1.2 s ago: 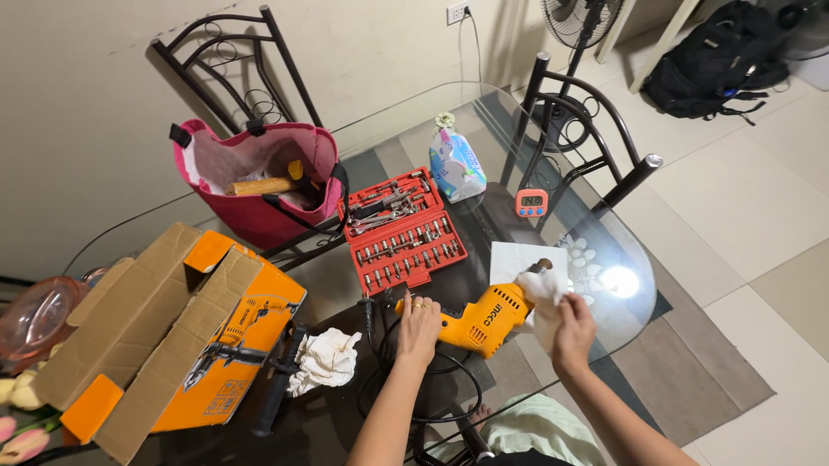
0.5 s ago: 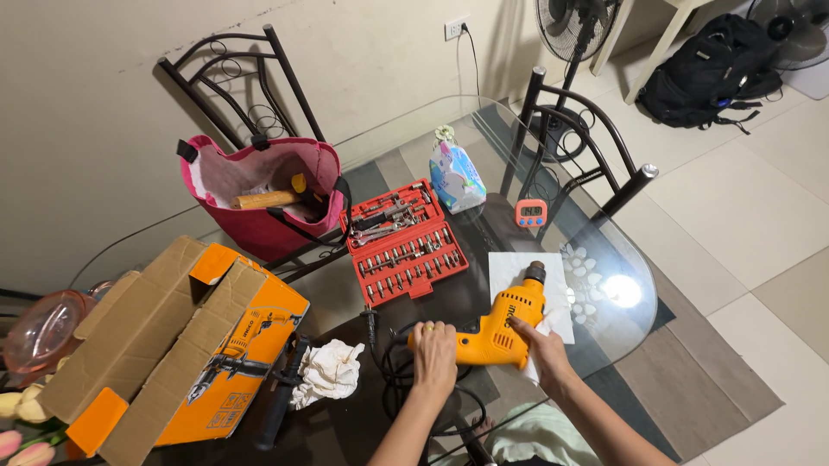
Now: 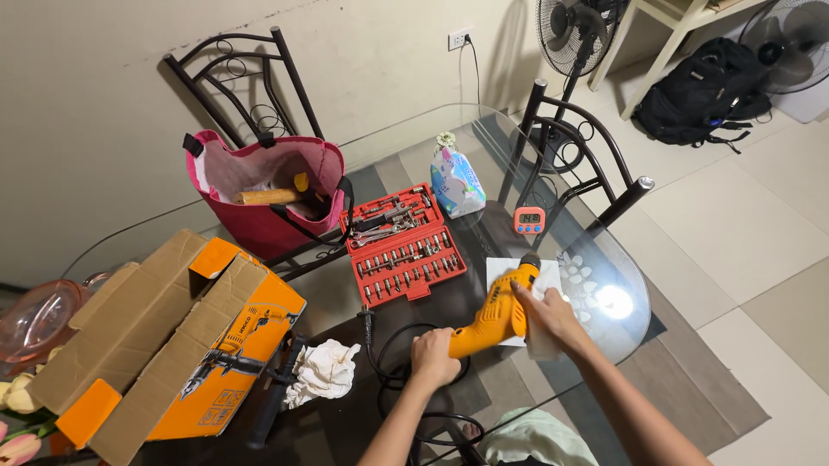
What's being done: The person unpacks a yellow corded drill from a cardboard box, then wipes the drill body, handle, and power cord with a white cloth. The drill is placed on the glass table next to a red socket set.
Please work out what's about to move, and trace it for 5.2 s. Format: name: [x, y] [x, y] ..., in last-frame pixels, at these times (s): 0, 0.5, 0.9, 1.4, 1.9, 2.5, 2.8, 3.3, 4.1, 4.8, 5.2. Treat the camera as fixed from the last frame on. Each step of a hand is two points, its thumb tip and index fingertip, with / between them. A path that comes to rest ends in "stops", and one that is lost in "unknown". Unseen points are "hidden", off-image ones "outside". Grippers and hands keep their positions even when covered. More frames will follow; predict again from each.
yellow corded drill: [499, 315] [493, 311] [480, 312] [464, 310] [465, 309] [473, 304] [461, 311] [454, 315] [479, 300] stops
white wiping cloth: [539, 334] [551, 324] [520, 263] [469, 270] [472, 272] [503, 278] [488, 290] [467, 280] [515, 269] [541, 251] [552, 289]
left hand: [447, 357]/[453, 341] [439, 366]/[443, 351] [432, 364]/[440, 352] [461, 330]/[453, 313] [455, 334]/[452, 301] [458, 336]/[451, 317] [455, 333]/[447, 315] stops
right hand: [519, 288]/[538, 306] [539, 276]/[539, 305] [510, 274]/[521, 267] [481, 285]/[476, 263] [486, 285]/[477, 269] [510, 298]/[509, 282] [483, 315]/[481, 298] [470, 296]/[466, 280] [525, 280]/[523, 267] [553, 257]/[552, 255] [546, 293]/[548, 276]

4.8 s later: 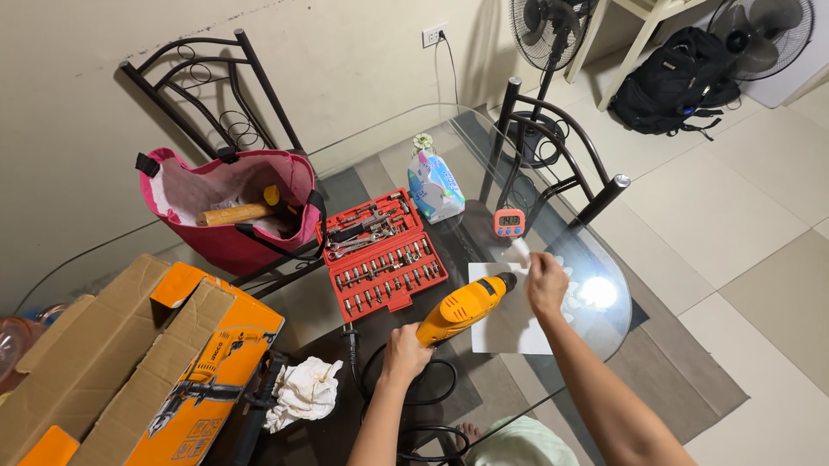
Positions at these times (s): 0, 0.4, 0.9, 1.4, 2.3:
yellow corded drill: [464, 306] [464, 305] [464, 310] [462, 312] [445, 318]
white wiping cloth: [522, 254] [534, 292] [495, 282] [490, 291] [469, 304]
right hand: [535, 259]/[533, 257] [528, 296]/[530, 279] [509, 292]/[489, 272] [503, 305]/[490, 280] [476, 338]/[464, 302]

